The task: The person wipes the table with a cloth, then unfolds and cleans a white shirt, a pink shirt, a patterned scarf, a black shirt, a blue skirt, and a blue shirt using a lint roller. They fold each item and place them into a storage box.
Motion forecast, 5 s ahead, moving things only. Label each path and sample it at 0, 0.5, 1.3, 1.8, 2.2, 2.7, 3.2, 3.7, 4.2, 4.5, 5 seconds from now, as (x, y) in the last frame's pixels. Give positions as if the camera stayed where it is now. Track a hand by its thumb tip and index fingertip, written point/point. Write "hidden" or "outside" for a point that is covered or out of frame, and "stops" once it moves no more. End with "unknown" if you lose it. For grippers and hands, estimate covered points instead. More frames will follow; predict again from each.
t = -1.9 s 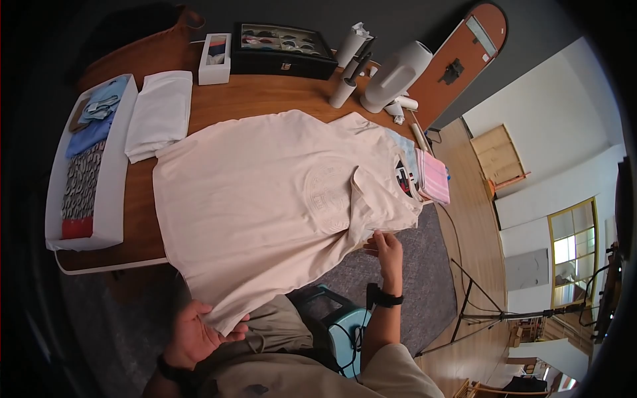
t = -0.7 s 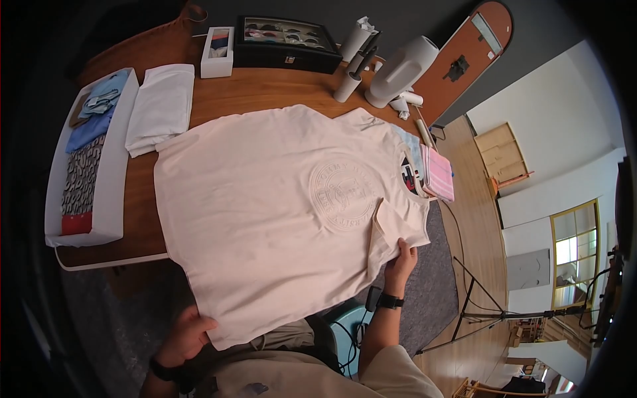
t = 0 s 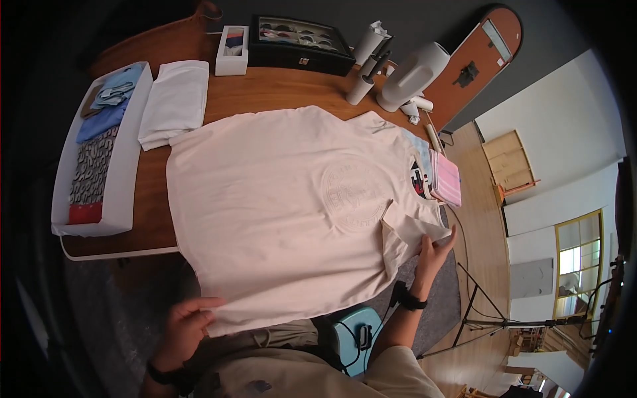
pale pink T-shirt: (299, 209) (291, 182) (291, 179) (289, 178) (292, 174) (299, 174) (300, 172) (302, 174) (304, 182) (303, 183) (302, 175)
left hand: (207, 315)/(210, 290) (178, 230)/(181, 235) (180, 208)/(171, 187) (173, 194)/(173, 171) (204, 138)/(213, 123) (214, 136)/(221, 123) (199, 133)/(207, 129) (196, 129)/(202, 130) (195, 131)/(201, 131) (202, 133)/(206, 134) (200, 125)/(203, 124)
right hand: (428, 234)/(445, 227) (403, 179)/(402, 175) (393, 176)/(392, 173) (388, 159)/(384, 151) (365, 121)/(359, 111) (385, 135)/(386, 128) (393, 104)/(391, 95) (396, 103)/(393, 96) (392, 131)/(388, 129) (346, 137)/(347, 130) (380, 121)/(382, 110)

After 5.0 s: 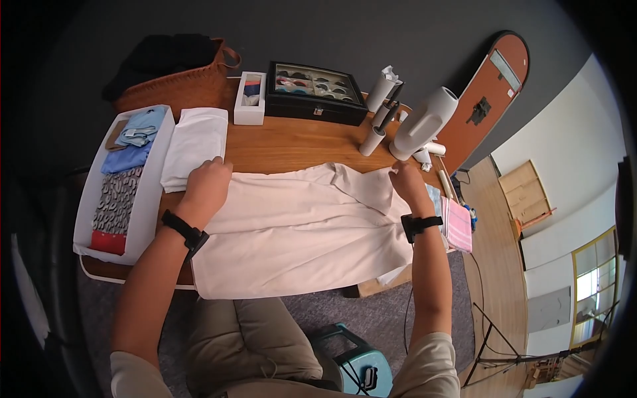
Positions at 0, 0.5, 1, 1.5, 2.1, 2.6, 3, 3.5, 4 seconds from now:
pale pink T-shirt: (313, 229) (316, 230) (330, 225) (330, 227) (320, 223) (322, 232) (324, 249) (321, 252) (313, 255)
left hand: (218, 177)/(221, 176) (326, 169)/(326, 156) (347, 162)/(344, 155) (339, 162)/(337, 153) (293, 173)/(288, 158) (245, 182)/(255, 179) (241, 286)/(249, 277) (213, 300)/(218, 293) (211, 306)/(213, 298)
right hand: (390, 174)/(392, 162) (388, 178)/(389, 164) (394, 163)/(390, 151) (391, 170)/(388, 156) (381, 165)/(373, 158) (417, 178)/(415, 175) (422, 238)/(421, 235) (423, 246)/(430, 240) (376, 255)/(374, 269)

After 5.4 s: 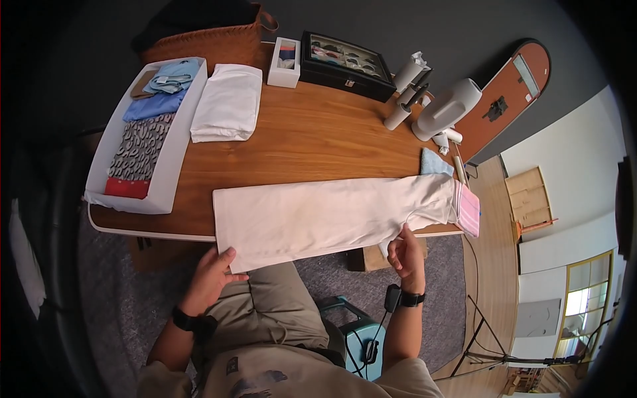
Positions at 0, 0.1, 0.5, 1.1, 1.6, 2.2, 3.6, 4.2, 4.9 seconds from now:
pale pink T-shirt: (333, 216) (334, 218) (330, 203) (328, 199) (329, 200) (336, 200) (335, 200) (339, 199) (327, 201)
left hand: (230, 248)/(237, 246) (230, 249)/(237, 245) (220, 216)/(219, 209) (218, 215)/(213, 228) (225, 227)/(213, 209) (261, 226)/(240, 167) (263, 224)/(252, 175) (254, 217)/(234, 172) (247, 213)/(237, 174)
right hand: (404, 225)/(395, 233) (407, 223)/(399, 231) (394, 213)/(391, 223) (402, 211)/(398, 221) (403, 213)/(399, 218) (420, 202)/(424, 202) (416, 199)/(431, 188) (281, 206)/(304, 177) (339, 188)/(360, 167)

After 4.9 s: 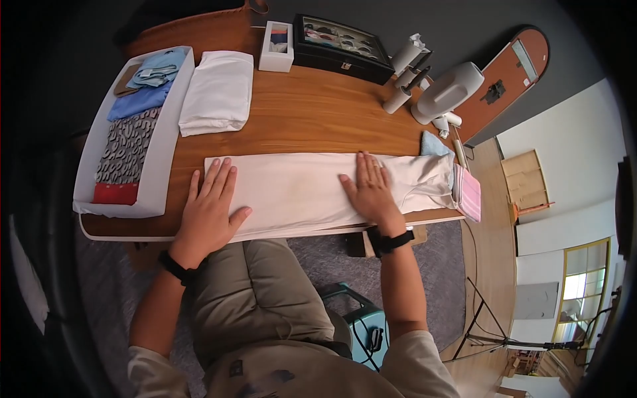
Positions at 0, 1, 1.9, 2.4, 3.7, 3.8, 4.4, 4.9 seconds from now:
pale pink T-shirt: (328, 191) (337, 190) (324, 191) (327, 191) (349, 188) (347, 189) (342, 190) (369, 190)
left hand: (245, 209)/(232, 168) (244, 209)/(226, 168) (216, 173)/(202, 148) (226, 177)/(207, 146) (203, 167)/(237, 164) (213, 178)/(229, 167) (233, 208)/(238, 158) (303, 177)/(294, 157)
right hand: (341, 177)/(362, 153) (289, 195)/(311, 158) (270, 151)/(261, 153) (270, 163)/(266, 151) (268, 182)/(255, 167) (282, 158)/(272, 145) (285, 159)/(270, 153) (314, 175)/(294, 159)

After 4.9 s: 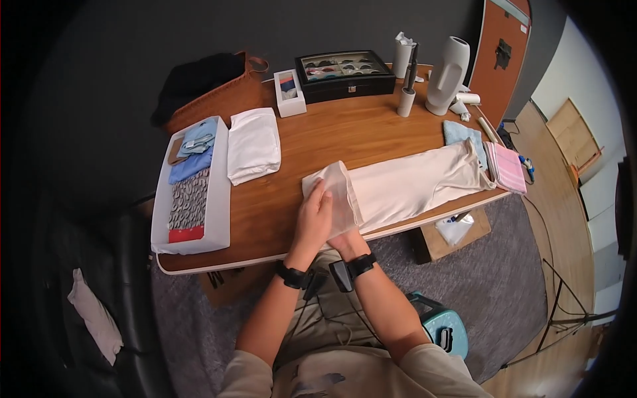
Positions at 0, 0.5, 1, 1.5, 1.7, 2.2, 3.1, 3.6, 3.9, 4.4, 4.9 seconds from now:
pale pink T-shirt: (393, 191) (399, 185) (396, 187) (396, 186) (394, 187) (397, 189) (369, 202) (388, 194) (393, 192) stops
left hand: (330, 194)/(322, 180) (352, 203)/(331, 176) (358, 210)/(337, 177) (353, 207)/(328, 176) (341, 203)/(320, 177) (313, 195)/(290, 179) (296, 209)/(280, 188) (349, 205)/(324, 177) (340, 216)/(327, 190) (349, 247)/(331, 207) (333, 245)/(334, 215)
right hand: (343, 190)/(324, 182) (361, 181)/(347, 177) (330, 196)/(337, 168) (350, 174)/(344, 164) (349, 176)/(344, 167) unknown

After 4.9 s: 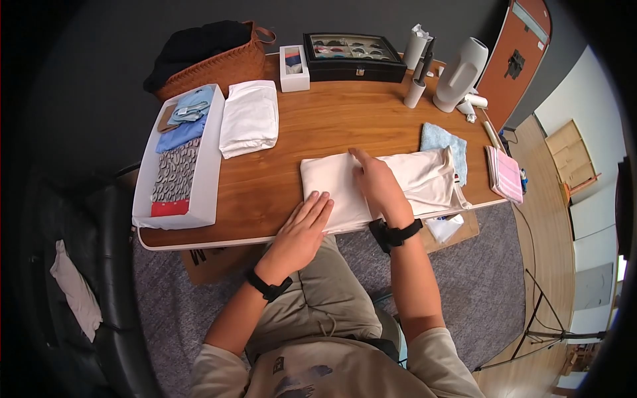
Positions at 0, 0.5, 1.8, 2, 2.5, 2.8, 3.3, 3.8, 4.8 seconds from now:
pale pink T-shirt: (398, 184) (389, 186) (382, 187) (376, 182) (334, 186) (333, 187) (328, 188) (328, 189) (268, 179)
light blue cleaning cloth: (443, 141) (443, 141) (443, 141) (443, 141) (436, 143) (460, 144) (459, 151) stops
left hand: (325, 231)/(330, 201) (327, 188)/(322, 161) (354, 232)/(366, 202) (341, 234)/(353, 205) (299, 244)/(307, 213) (305, 240)/(309, 209) (319, 218)/(298, 176) (324, 238)/(299, 183) (234, 181)/(269, 171)
right hand: (358, 170)/(355, 150) (338, 196)/(345, 167) (444, 176)/(456, 169) (444, 161)/(446, 153) (419, 166)/(426, 150) (450, 164)/(454, 152) (381, 188)/(385, 163) (400, 185)/(420, 170) (257, 213)/(256, 174)

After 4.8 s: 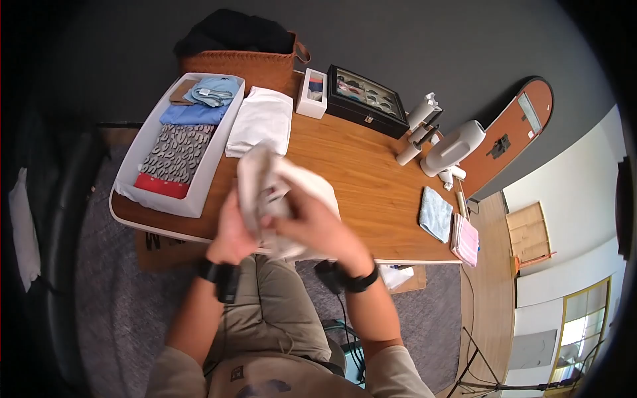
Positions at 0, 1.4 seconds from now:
pale pink T-shirt: (284, 194) (272, 230)
left hand: (244, 183)/(279, 185) (231, 239)/(218, 210)
right hand: (274, 224)/(277, 186) (282, 230)/(288, 197)

